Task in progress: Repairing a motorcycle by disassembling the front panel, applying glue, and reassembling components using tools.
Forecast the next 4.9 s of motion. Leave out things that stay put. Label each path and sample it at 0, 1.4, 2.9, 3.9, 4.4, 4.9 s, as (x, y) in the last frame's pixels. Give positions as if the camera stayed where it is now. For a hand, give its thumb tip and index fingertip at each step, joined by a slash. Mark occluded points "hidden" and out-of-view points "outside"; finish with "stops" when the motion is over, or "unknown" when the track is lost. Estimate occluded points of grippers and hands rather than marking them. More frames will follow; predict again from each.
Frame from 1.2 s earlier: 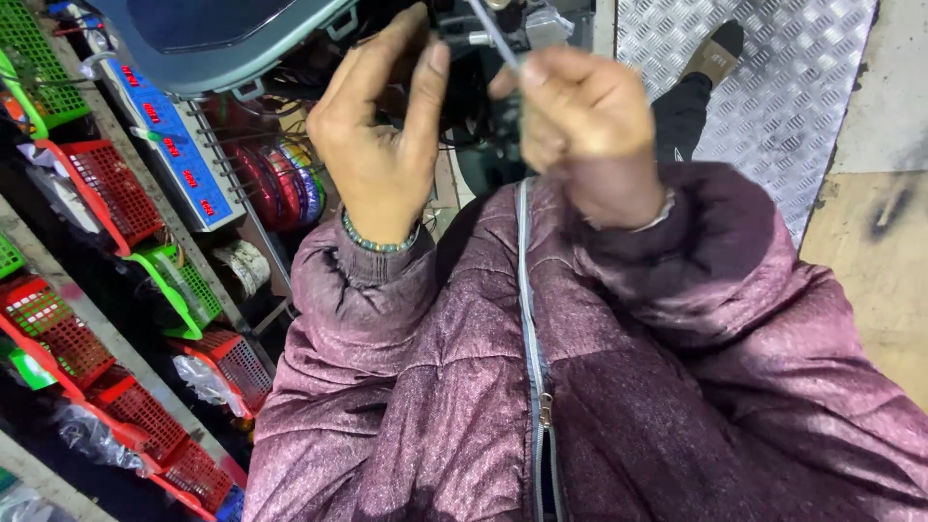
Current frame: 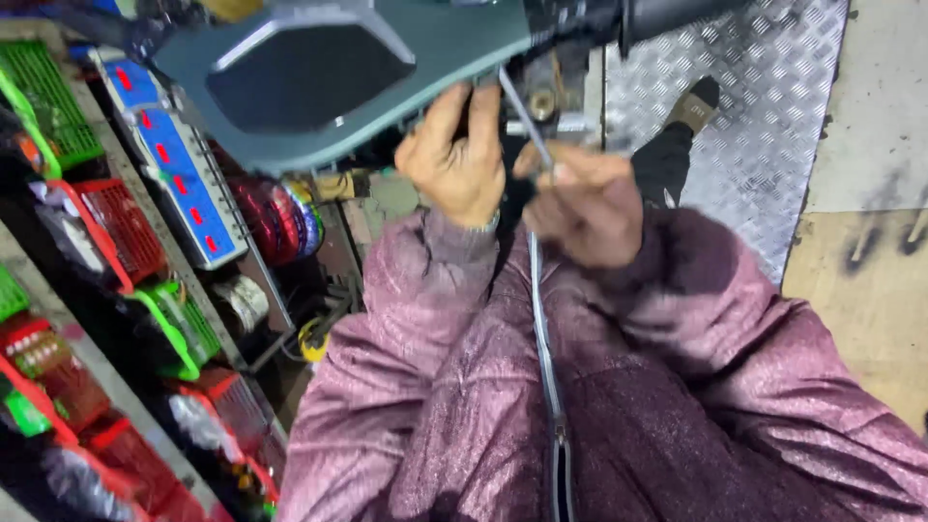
metal-shaft screwdriver: (542, 151) (500, 178) (522, 167) hidden hidden hidden
left hand: (482, 87)/(468, 79) (502, 134)/(482, 116) (546, 132)/(567, 111) unknown
right hand: (549, 176)/(511, 169) (492, 214)/(494, 212) (660, 51)/outside (637, 45)/outside (638, 43)/outside (634, 20)/outside

